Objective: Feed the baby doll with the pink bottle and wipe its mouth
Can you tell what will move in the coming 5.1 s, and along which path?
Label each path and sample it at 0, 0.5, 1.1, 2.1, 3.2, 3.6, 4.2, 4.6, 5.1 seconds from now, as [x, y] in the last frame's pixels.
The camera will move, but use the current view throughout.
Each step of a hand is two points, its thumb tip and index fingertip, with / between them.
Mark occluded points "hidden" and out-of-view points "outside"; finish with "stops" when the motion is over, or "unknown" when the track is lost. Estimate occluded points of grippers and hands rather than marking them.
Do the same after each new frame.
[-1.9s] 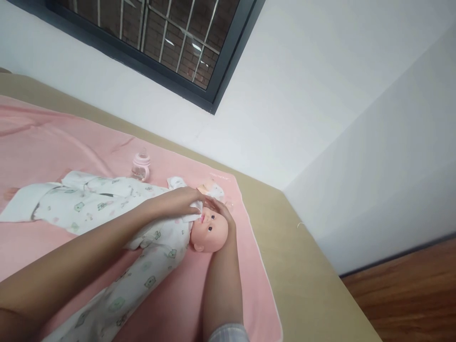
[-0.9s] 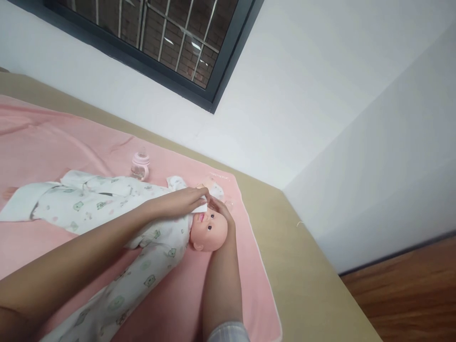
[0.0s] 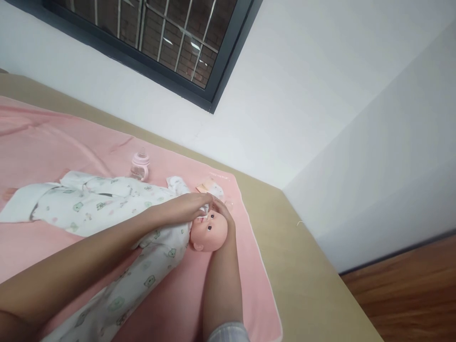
small white wipe: [203, 211] [201, 208] [197, 214] [199, 209] [203, 210] [194, 201] [193, 217] [192, 216] [195, 210]
left hand: [203, 212]/[208, 213] [203, 207]/[206, 210] [195, 214]/[201, 218] [199, 207]/[203, 212] [202, 208]/[206, 212] [196, 192]/[200, 196] [197, 217]/[200, 220] [195, 217]/[198, 219] [195, 210]/[198, 213]

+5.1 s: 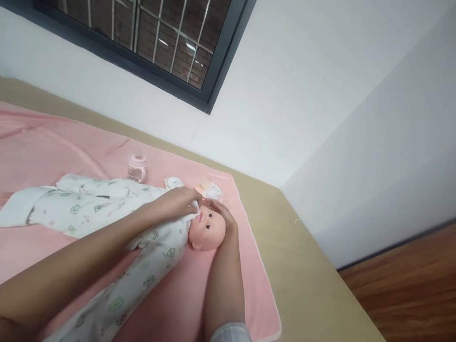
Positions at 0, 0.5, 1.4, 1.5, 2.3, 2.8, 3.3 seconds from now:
small white wipe: [192, 210] [195, 209] [198, 206] [199, 203] [218, 177] [212, 184] [207, 191]
left hand: [193, 210]/[196, 212] [196, 208]/[199, 210] [199, 202]/[205, 199] [198, 199]/[204, 194] [186, 167]/[183, 160] [170, 155]/[167, 149] [159, 153]/[158, 149]
right hand: [213, 202]/[207, 202] [213, 202]/[207, 202] [218, 198]/[211, 198] [220, 197]/[212, 196] [223, 189]/[221, 183] [216, 196]/[215, 187] [216, 197]/[209, 192]

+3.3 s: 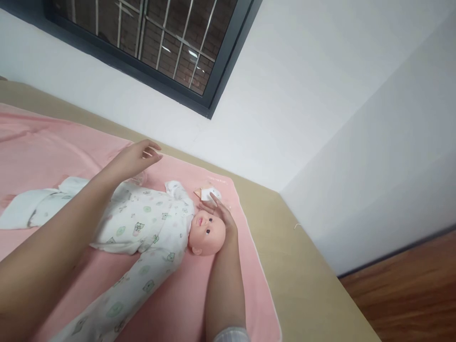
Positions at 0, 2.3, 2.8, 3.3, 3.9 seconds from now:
pink baby bottle: [138, 178] [139, 172] [138, 172] [138, 165] [186, 178]
clear bottle cap: hidden hidden hidden [230, 207] [234, 173]
left hand: [162, 157]/[160, 153] [147, 171]/[141, 164] [141, 181]/[140, 167] [142, 170]/[141, 157] [189, 189]/[196, 163]

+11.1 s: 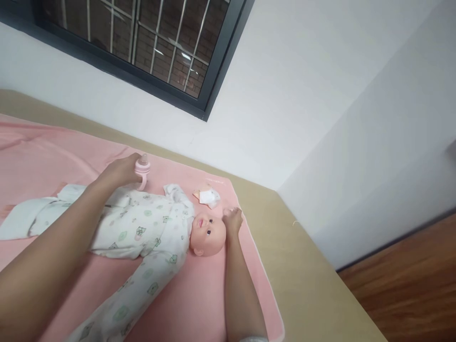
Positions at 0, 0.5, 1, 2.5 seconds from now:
baby doll in white pajamas: [135, 223] [135, 223] [135, 223] [140, 212]
pink baby bottle: [141, 171] [136, 176] [136, 177] [138, 180]
left hand: [141, 180]/[141, 167] [135, 183]/[134, 172] [136, 183]/[132, 169] [227, 213]/[221, 227]
right hand: [227, 218]/[235, 210] [226, 219]/[237, 210] [226, 219]/[237, 210] [201, 217]/[212, 225]

